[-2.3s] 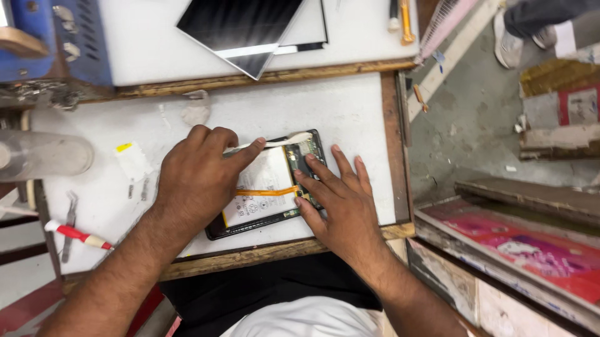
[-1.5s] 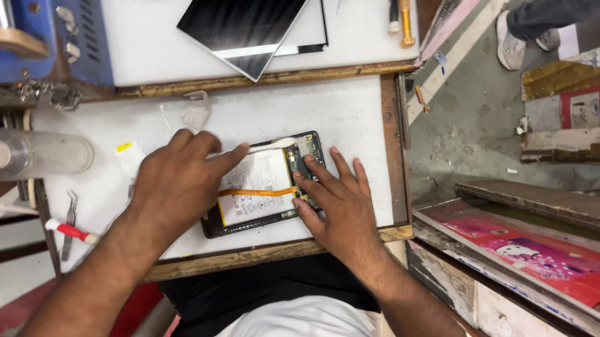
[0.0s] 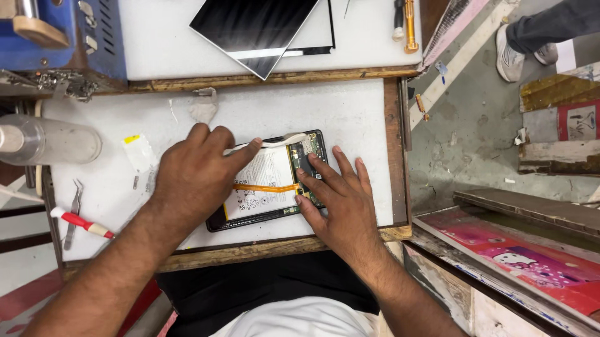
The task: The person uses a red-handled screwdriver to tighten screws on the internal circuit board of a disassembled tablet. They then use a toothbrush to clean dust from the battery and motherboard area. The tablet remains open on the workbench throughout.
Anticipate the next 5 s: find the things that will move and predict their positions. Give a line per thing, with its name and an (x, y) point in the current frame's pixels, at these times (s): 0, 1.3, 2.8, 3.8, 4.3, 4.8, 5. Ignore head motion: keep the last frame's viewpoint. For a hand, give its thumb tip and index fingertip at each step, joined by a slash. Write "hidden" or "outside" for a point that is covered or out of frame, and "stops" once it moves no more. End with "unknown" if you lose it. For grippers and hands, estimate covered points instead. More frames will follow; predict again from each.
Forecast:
white toothbrush: (262, 144) (267, 143) (243, 143) (261, 141) (275, 195) (308, 228) (330, 236)
left hand: (226, 162)/(254, 141) (236, 161)/(259, 143) (221, 155)/(240, 141) (235, 157)/(257, 138) (257, 205)/(275, 190) (295, 236)/(305, 222) (254, 153)/(264, 139)
right hand: (299, 200)/(301, 175) (297, 202)/(298, 177) (298, 199)/(299, 175) (297, 200)/(299, 176) (336, 193)/(336, 170) (362, 215)/(351, 195) (399, 194)/(379, 191)

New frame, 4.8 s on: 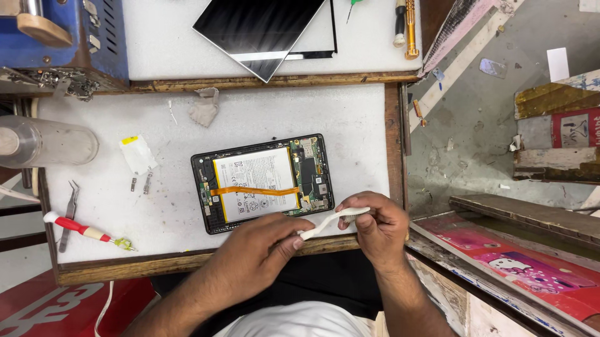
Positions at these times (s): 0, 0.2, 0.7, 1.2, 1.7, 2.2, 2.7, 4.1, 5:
white toothbrush: (310, 232) (332, 241) (347, 249) (345, 246) (336, 242) (331, 240) (318, 237) (256, 148) (310, 115)
left hand: (297, 241)/(307, 226) (257, 156)/(267, 142) (261, 149)/(274, 139) (263, 158)/(272, 158) (251, 170)/(262, 183) (230, 171)/(238, 168) (204, 164)/(186, 134) (226, 161)/(247, 142) (281, 126)/(305, 106)
right hand: (365, 219)/(353, 200) (401, 199)/(381, 196) (409, 193)/(388, 197) (408, 192)/(387, 196) (403, 189)/(380, 194) (399, 189)/(379, 192) (388, 198)/(368, 196) (302, 212)/(301, 193) (307, 211)/(305, 196)

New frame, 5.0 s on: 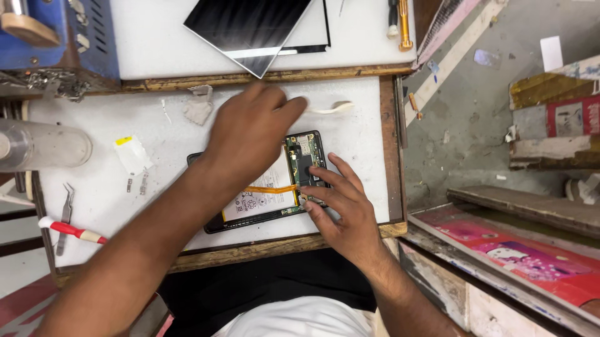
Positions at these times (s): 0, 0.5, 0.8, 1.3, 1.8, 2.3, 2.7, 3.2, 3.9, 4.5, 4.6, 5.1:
red-handled screwdriver: (78, 233) (78, 233) (78, 233) (78, 233) (78, 233) (78, 216) (93, 198) (87, 198) stops
left hand: (278, 121)/(301, 101) (231, 193)/(222, 147) (258, 236)/(252, 155) (255, 231)/(256, 166) (48, 225)/(31, 215) (116, 232)/(108, 225) (117, 223)/(114, 206) (110, 212)/(95, 199) (253, 203)/(259, 182) (270, 190)/(286, 164) (240, 189)/(244, 161) (137, 199)/(128, 184)
right hand: (307, 207)/(304, 191) (328, 192)/(322, 180) (327, 189)/(322, 171) (342, 164)/(336, 142) (360, 126)/(353, 114) (376, 132)/(368, 118) (361, 164)/(354, 155) (351, 170)/(344, 161) (337, 179)/(332, 165) (343, 179)/(335, 166) (342, 176)/(335, 165) (347, 171)/(341, 162)

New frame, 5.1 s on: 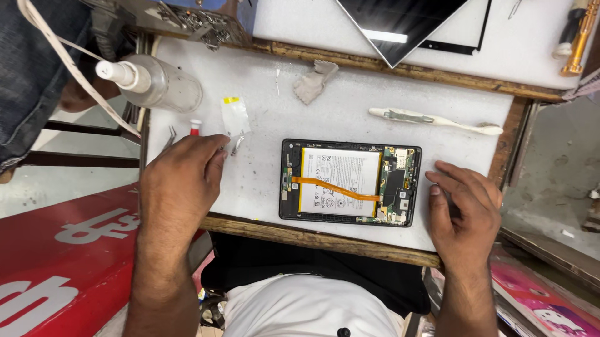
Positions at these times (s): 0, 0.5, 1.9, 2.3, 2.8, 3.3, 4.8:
opened black tablet with exposed battery: (350, 183) (350, 183) (362, 198) (360, 208) stops
left hand: (224, 155)/(220, 138) (229, 155)/(220, 152) (314, 218)/(314, 188) (311, 232)/(323, 200) (214, 162)/(207, 141) (213, 154)/(205, 135) (233, 158)/(224, 148)
right hand: (433, 188)/(430, 177) (434, 187)/(430, 177) (415, 192)/(433, 171) (414, 198)/(411, 168) (415, 193)/(420, 164) (414, 197)/(418, 174) (413, 199)/(412, 179)

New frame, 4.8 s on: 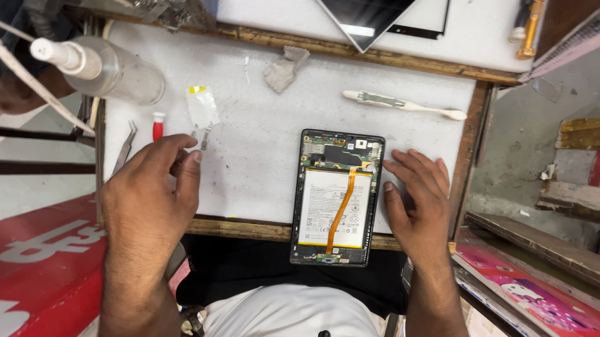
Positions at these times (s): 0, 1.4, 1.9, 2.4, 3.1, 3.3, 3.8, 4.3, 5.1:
opened black tablet with exposed battery: (337, 198) (337, 198) (337, 198) (337, 198) (330, 197) (324, 191) (323, 186) stops
red-handled screwdriver: (157, 133) (157, 133) (157, 133) (157, 133) (157, 133) (157, 133) (157, 133) (157, 133) (156, 147)
right hand: (389, 186)/(386, 165) (384, 181)/(383, 162) (380, 182)/(378, 164) (379, 181)/(377, 164) (382, 188)/(377, 155) (389, 187)/(381, 148) (390, 169)/(386, 137) (392, 168)/(389, 143) (383, 173)/(382, 142)

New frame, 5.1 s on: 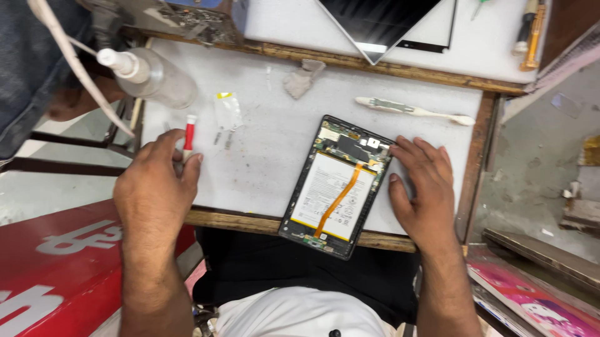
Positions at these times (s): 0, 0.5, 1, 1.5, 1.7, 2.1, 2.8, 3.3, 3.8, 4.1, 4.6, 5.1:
opened black tablet with exposed battery: (337, 186) (337, 186) (337, 186) (339, 188) (338, 186) (343, 173) stops
red-handled screwdriver: (187, 147) (197, 152) (179, 163) (286, 218) (284, 183) (289, 113) (206, 153) (213, 157) (217, 149) (217, 149) (228, 154) (235, 156)
left hand: (198, 160)/(178, 137) (201, 163)/(190, 145) (203, 165)/(195, 154) (287, 223)/(282, 208) (275, 191)/(277, 179) (281, 131)/(282, 115) (224, 150)/(179, 123) (228, 155)/(192, 128) (226, 149)/(189, 120) (226, 148)/(187, 122) (238, 150)/(209, 127) (244, 155)/(216, 130)
right hand: (394, 179)/(393, 149) (397, 179)/(390, 152) (398, 178)/(391, 149) (408, 172)/(398, 153) (430, 167)/(417, 157) (448, 165)/(428, 154) (440, 166)/(425, 157) (437, 167)/(423, 157) (427, 167)/(419, 159) (425, 167)/(418, 160) stops

